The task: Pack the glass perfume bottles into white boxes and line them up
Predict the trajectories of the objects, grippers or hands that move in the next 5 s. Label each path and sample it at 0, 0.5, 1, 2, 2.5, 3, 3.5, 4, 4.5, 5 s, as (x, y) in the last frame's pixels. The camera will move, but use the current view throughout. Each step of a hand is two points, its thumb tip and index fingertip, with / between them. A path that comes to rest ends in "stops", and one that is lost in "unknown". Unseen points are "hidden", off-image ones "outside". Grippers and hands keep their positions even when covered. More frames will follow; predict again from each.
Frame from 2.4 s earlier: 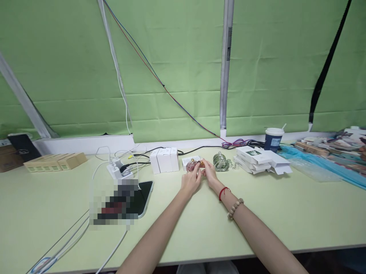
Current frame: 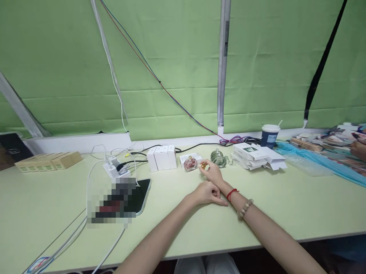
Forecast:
gold bottle cap: (204, 165) (208, 170) (216, 168) (237, 164) stops
small metallic spray fitting: hidden hidden hidden hidden (196, 175) (195, 175) (201, 171) (206, 168) (208, 170) (215, 170)
left hand: (228, 205)/(217, 202) (218, 189)/(207, 193) unknown
right hand: (201, 167)/(200, 166) (208, 172)/(203, 168) (226, 170)/(223, 169) (212, 161)/(211, 159) (199, 176)/(198, 174) (198, 180)/(194, 178) (203, 174)/(202, 172) (208, 170)/(205, 168) (210, 171)/(209, 170) (216, 170)/(216, 170)

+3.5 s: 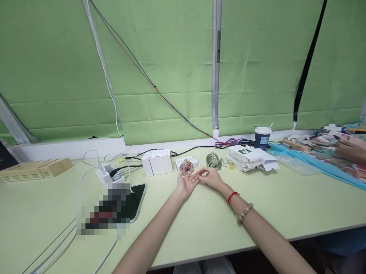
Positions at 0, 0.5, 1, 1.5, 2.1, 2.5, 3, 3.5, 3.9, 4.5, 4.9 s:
pink glass perfume bottle: (186, 167) (186, 167) (186, 167) (186, 167) (186, 167) (186, 167) (186, 167) (186, 166) (191, 166) (196, 168) (197, 167)
small metallic spray fitting: (197, 174) (202, 172) (204, 174) (211, 173) (222, 168) (225, 166) hidden hidden hidden (228, 168) (228, 168)
left hand: (188, 170)/(194, 169) (188, 171)/(194, 170) (188, 171)/(193, 171) (188, 171)/(192, 171) (188, 171)/(192, 171) (188, 171)/(193, 171) (191, 170)/(196, 172) (199, 178)/(198, 168) (195, 178)/(191, 165) (202, 183)/(203, 172) (203, 183)/(203, 174)
right hand: (200, 177)/(198, 175) (204, 174)/(201, 171) (206, 174)/(205, 173) (212, 173)/(212, 173) (224, 170)/(221, 169) (227, 170)/(224, 169) (226, 165)/(223, 162) (220, 161)/(217, 160) (217, 162)/(214, 161) (210, 166)/(207, 162) (203, 169)/(203, 163)

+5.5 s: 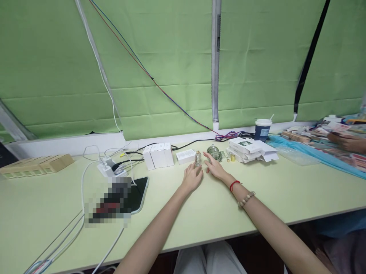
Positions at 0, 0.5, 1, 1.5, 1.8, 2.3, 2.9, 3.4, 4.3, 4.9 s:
pink glass perfume bottle: (198, 159) (196, 160) (195, 160) (196, 161) (200, 161) (203, 160) (199, 163) (196, 163) (204, 163) (201, 166)
left hand: (202, 171)/(204, 168) (196, 167)/(190, 157) (200, 172)/(201, 164) (203, 173)/(201, 168) (203, 175)/(205, 168) (202, 175)/(203, 168) (200, 171)/(197, 163) (197, 166)/(190, 160) (192, 167)/(190, 162) (187, 160)/(186, 156)

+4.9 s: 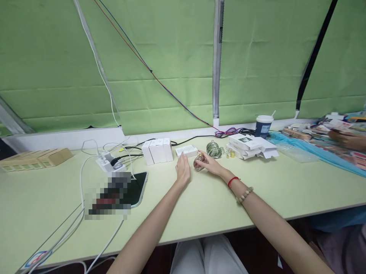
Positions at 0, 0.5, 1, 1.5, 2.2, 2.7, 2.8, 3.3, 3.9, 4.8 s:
pink glass perfume bottle: (200, 162) (203, 159) (215, 153) (213, 154) (217, 153) stops
white perfume box with red picture: (186, 151) (186, 151) (186, 151) (186, 151) (186, 151) (188, 151) (187, 151) (193, 159) (193, 160) (192, 157)
left hand: (186, 156)/(185, 152) (195, 159)/(199, 157) (194, 159)/(194, 157) (197, 160)/(197, 156) (194, 165)/(191, 157) (188, 156)/(184, 150) (188, 156)/(184, 152) (186, 159)/(188, 164) (194, 167)/(188, 156) (190, 166)/(188, 151)
right hand: (199, 161)/(198, 152) (199, 163)/(200, 150) (213, 156)/(220, 143) (207, 158)/(216, 143) (196, 166)/(205, 149) (197, 168)/(203, 160) (198, 167)/(204, 160) (202, 162)/(202, 155) (201, 158)/(200, 155) (199, 156)/(201, 159)

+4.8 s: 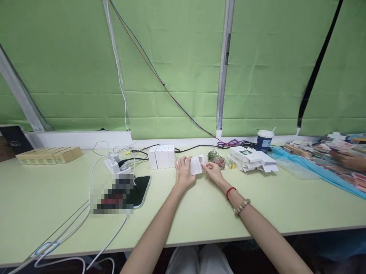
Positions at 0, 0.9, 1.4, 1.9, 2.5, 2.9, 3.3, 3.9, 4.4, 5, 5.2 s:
white perfume box with red picture: (195, 165) (194, 166) (192, 167) (191, 166) (187, 165) (191, 161) (193, 164) (193, 164) (194, 165) (190, 161) (193, 160)
white cardboard box insert: (202, 161) (221, 145) (207, 158) (204, 159) (203, 160) (201, 174) (228, 153) (277, 149) (266, 152) (258, 154) (258, 154)
left hand: (192, 173)/(192, 158) (188, 174)/(191, 159) (189, 173)/(190, 157) (188, 173)/(189, 157) (188, 173)/(188, 158) (189, 166)/(188, 156) (187, 173)/(188, 157) (188, 172)/(188, 157) (187, 173)/(189, 157) (191, 169)/(182, 157) (195, 170)/(185, 157)
right hand: (202, 165)/(203, 168) (228, 152)/(226, 151) (221, 152)/(220, 153) (216, 154)/(214, 154) (205, 159)/(206, 159) (203, 165)/(206, 168) (234, 144)/(230, 147) (279, 152)/(286, 155) (270, 160)/(266, 159) (265, 157)/(273, 154) (228, 153)/(229, 148)

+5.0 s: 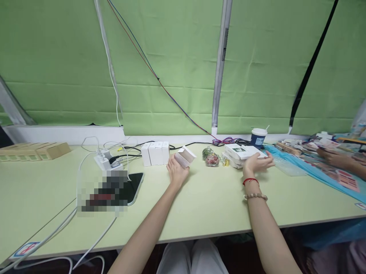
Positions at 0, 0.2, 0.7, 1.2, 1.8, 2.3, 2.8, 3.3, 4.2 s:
white perfume box with red picture: (184, 158) (187, 158) (184, 159) (186, 161) (181, 160) (189, 165) (191, 167) (220, 138) (244, 144)
left hand: (185, 167)/(176, 154) (189, 167)/(179, 154) (183, 158)/(183, 160) unknown
right hand: (257, 155)/(265, 152) (222, 151)/(223, 146) (192, 167)/(194, 154) (187, 175)/(189, 157) (194, 162)/(193, 159) (201, 157)/(197, 161) (199, 158)/(200, 164) (223, 144)/(218, 145) (242, 148)/(236, 150)

